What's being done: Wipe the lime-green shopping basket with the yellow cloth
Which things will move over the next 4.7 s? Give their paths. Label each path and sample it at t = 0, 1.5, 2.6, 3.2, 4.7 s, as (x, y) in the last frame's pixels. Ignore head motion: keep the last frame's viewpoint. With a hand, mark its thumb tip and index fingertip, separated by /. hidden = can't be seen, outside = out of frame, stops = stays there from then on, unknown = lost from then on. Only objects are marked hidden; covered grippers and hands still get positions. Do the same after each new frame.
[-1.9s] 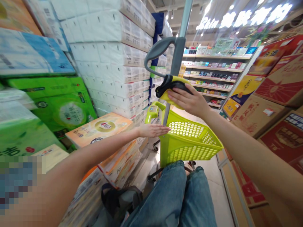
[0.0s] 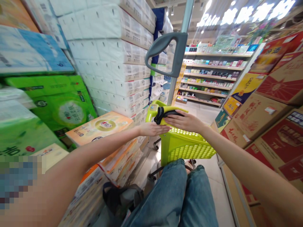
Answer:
right hand: (175, 123)/(165, 121) (178, 109)/(168, 106) (173, 123)/(162, 121) (173, 121)/(163, 118) (174, 123)/(163, 123)

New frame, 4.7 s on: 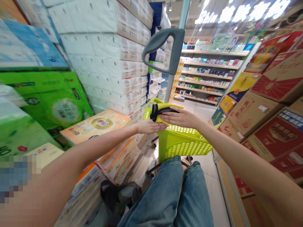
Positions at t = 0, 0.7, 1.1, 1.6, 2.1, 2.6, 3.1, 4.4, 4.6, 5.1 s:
right hand: (171, 121)/(160, 121) (171, 119)/(160, 117) (175, 104)/(164, 99) (176, 99)/(164, 97) (176, 105)/(165, 105) (173, 120)/(162, 120) (174, 110)/(163, 108) (177, 102)/(165, 97) (173, 122)/(162, 121) (179, 99)/(166, 96)

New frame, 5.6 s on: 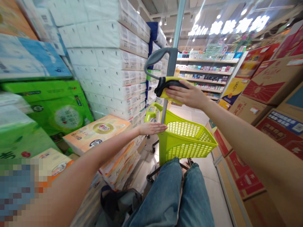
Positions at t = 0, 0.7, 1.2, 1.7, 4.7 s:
right hand: (177, 99)/(165, 97) (175, 103)/(165, 98) (171, 121)/(161, 120) (170, 118)/(161, 115) (170, 125)/(161, 124)

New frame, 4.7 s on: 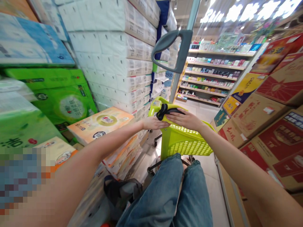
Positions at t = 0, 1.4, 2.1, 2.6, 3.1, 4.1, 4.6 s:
left hand: (158, 122)/(169, 123) (158, 123)/(169, 127) (159, 123)/(169, 127) (160, 124)/(171, 128) (160, 127)/(172, 127) (163, 141)/(168, 130) (164, 145)/(169, 135)
right hand: (176, 121)/(167, 119) (175, 121)/(165, 118) (176, 119)/(166, 116) (178, 105)/(169, 99) (180, 135)/(175, 124) (171, 143)/(170, 130) (190, 150)/(187, 138)

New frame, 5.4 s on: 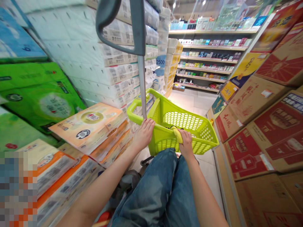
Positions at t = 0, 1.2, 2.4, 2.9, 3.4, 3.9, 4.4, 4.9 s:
left hand: (150, 131)/(156, 123) (144, 132)/(149, 120) (137, 132)/(144, 121) stops
right hand: (181, 140)/(177, 129) (174, 139)/(171, 128) (166, 140)/(162, 127) (151, 135)/(147, 122) (177, 144)/(173, 129) (150, 135)/(147, 122) (172, 140)/(170, 127) (157, 136)/(153, 124)

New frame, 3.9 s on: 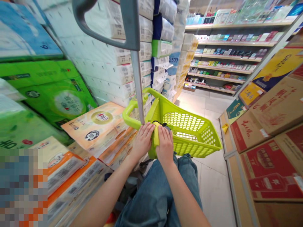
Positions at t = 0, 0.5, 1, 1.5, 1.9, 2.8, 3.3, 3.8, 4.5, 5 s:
right hand: (161, 142)/(157, 126) (184, 149)/(183, 134) (168, 143)/(164, 129) (171, 142)/(171, 129) (170, 144)/(166, 129) (170, 145)/(166, 130) (174, 146)/(172, 130) (179, 148)/(174, 134) (160, 140)/(158, 127) (188, 151)/(187, 136)

